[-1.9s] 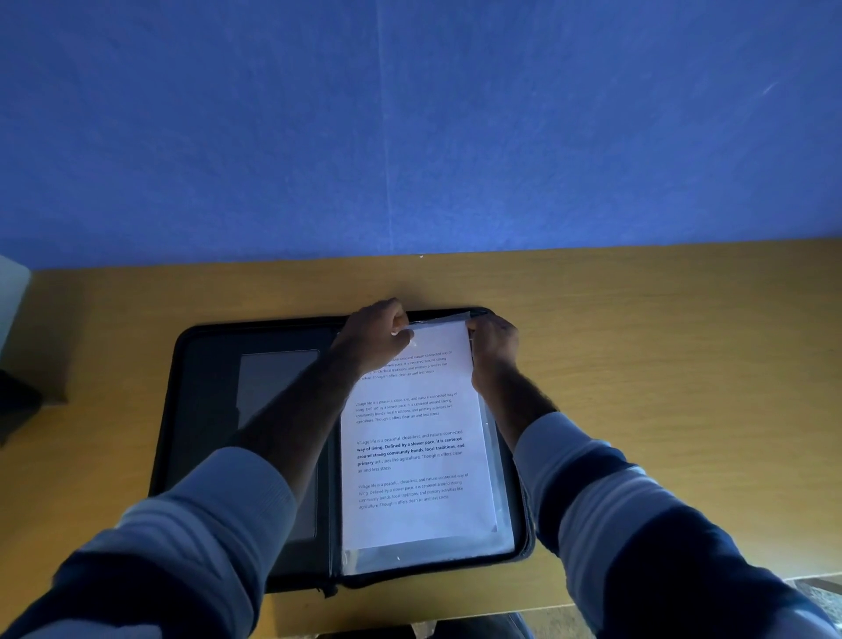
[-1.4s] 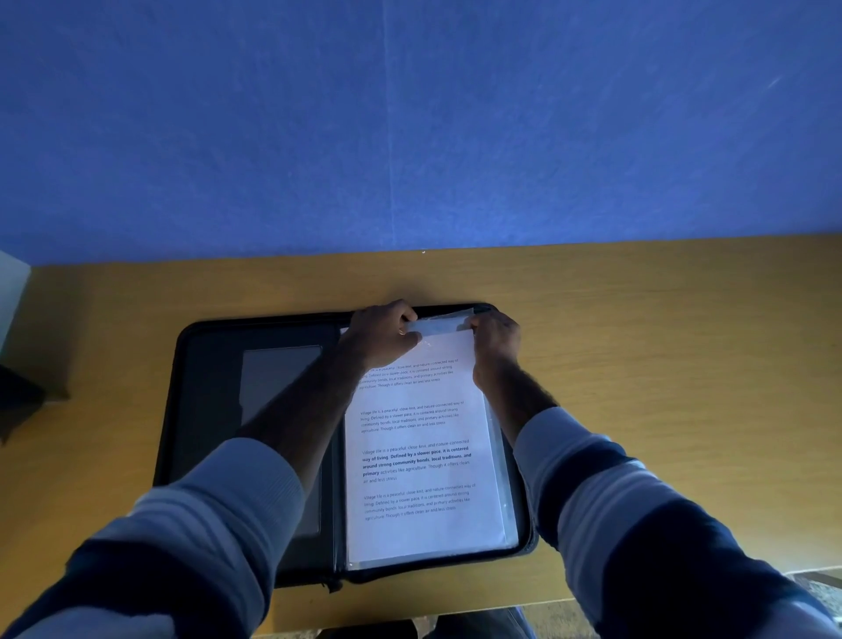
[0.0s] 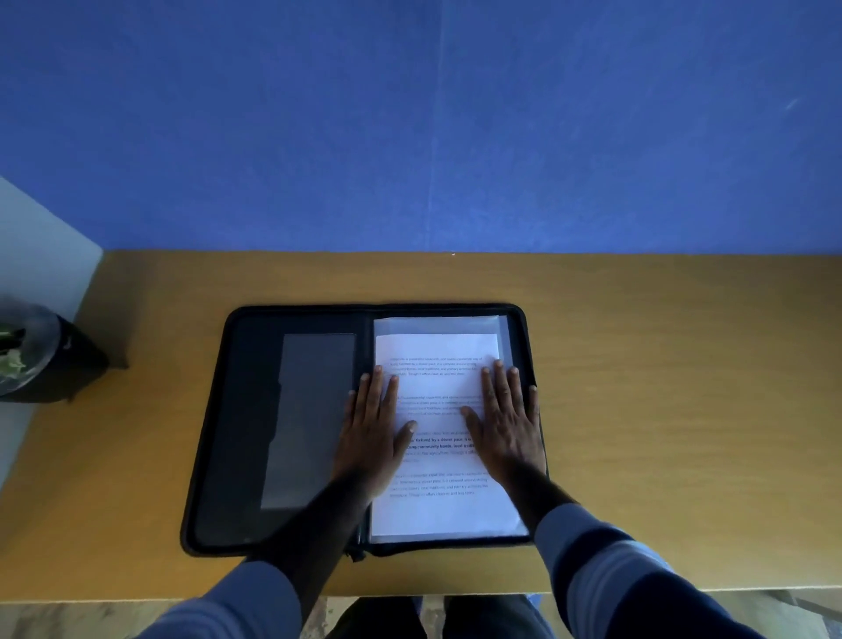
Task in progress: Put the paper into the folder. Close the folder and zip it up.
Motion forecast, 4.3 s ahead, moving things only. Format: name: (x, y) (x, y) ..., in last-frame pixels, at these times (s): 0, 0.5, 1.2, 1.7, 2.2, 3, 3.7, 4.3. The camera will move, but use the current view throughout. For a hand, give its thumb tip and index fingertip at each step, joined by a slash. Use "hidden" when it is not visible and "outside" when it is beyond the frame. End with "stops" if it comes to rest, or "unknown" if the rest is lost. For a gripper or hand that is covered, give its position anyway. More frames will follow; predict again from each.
maroon and black zip folder: (364, 424) (364, 424) (368, 423) (342, 437) (417, 436) (462, 419) (455, 406) (460, 387)
left hand: (405, 422)/(381, 381) (267, 437)/(224, 421) (198, 407)/(194, 410) (108, 372)/(215, 347) (365, 407)/(385, 366) (453, 459)/(412, 404) (433, 438)/(383, 389) (360, 468)/(379, 440)
right hand: (470, 407)/(494, 368) (483, 415)/(504, 374) (355, 426)/(388, 386) (241, 385)/(282, 340) (363, 377)/(360, 326) (538, 422)/(528, 399) (547, 429)/(531, 404) (543, 432)/(544, 408)

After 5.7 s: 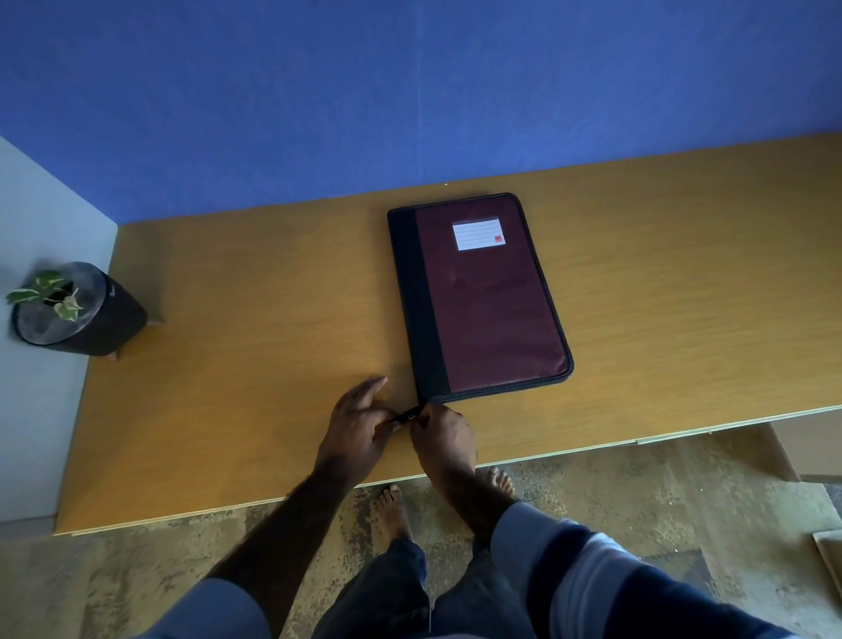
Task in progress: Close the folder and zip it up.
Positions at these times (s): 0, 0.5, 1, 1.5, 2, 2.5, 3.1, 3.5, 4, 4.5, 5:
left hand: (395, 421)/(398, 420) (394, 419)/(393, 420) (391, 418)/(390, 421) (396, 413)/(388, 422) (577, 381)/(543, 324) (576, 372)/(541, 322) (571, 373)/(549, 329) (566, 377)/(549, 332) (569, 376)/(548, 331) (575, 377)/(549, 335) (506, 206)/(486, 191)
right hand: (416, 418)/(419, 420) (460, 401)/(461, 405) (511, 395)/(513, 400) (577, 378)/(577, 385) (582, 368)/(584, 375) (581, 364)/(584, 372) (588, 350)/(589, 361) (577, 325)/(577, 332) (560, 290)/(562, 294) (547, 250)/(544, 253) (545, 252)/(544, 254)

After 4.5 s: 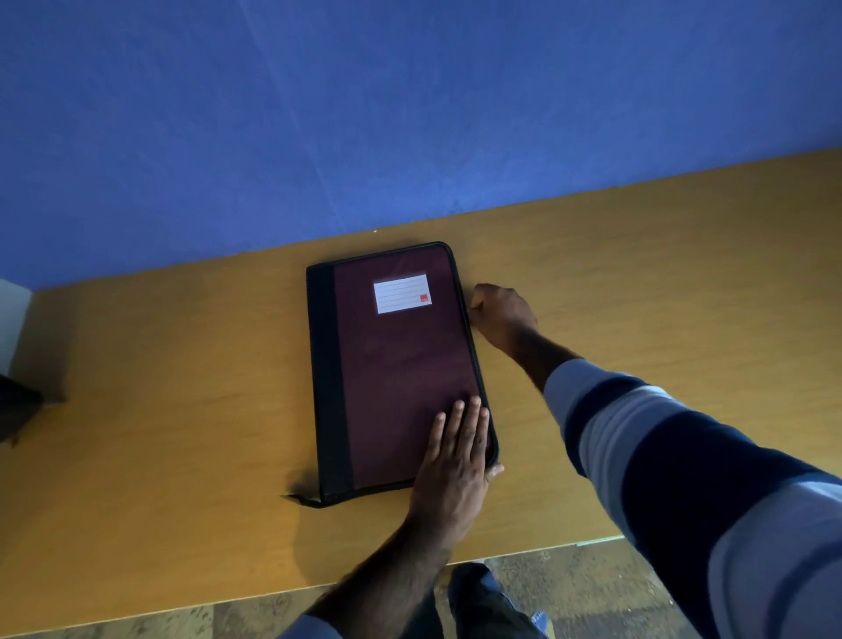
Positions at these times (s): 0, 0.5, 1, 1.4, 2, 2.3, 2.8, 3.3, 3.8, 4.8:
left hand: (499, 468)/(475, 414) (430, 260)/(412, 240) (421, 249)/(418, 250) (428, 243)/(422, 250) (444, 237)/(434, 242) (426, 236)/(425, 238) (368, 247)/(362, 247) (315, 262)/(310, 269) (304, 265)/(305, 275) (320, 368)/(316, 354)
right hand: (478, 310)/(475, 313) (478, 310)/(478, 312) (474, 265)/(477, 269) (465, 245)/(461, 247) (456, 245)/(456, 250) (446, 258)/(454, 259) (447, 258)/(456, 260) (448, 257)/(458, 260) (452, 264)/(457, 264) (468, 358)/(468, 345)

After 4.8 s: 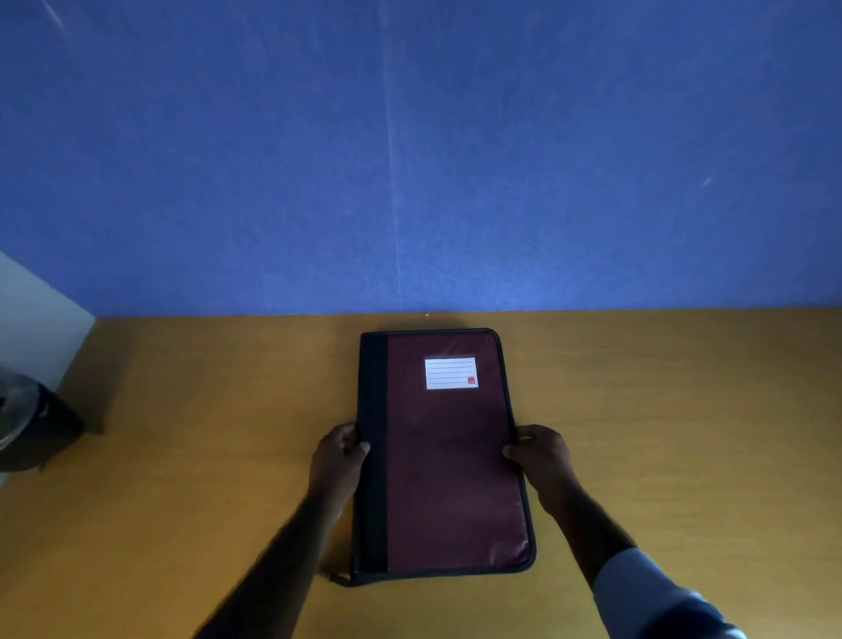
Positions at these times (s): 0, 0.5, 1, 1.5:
maroon and black zip folder: (438, 448) (433, 414) stops
left hand: (365, 440)/(361, 425) (362, 407)/(355, 394) (364, 407)/(354, 394) (409, 434)/(377, 395)
right hand: (507, 452)/(509, 438) (498, 423)/(502, 410) (499, 419)/(502, 407) (480, 434)/(501, 402)

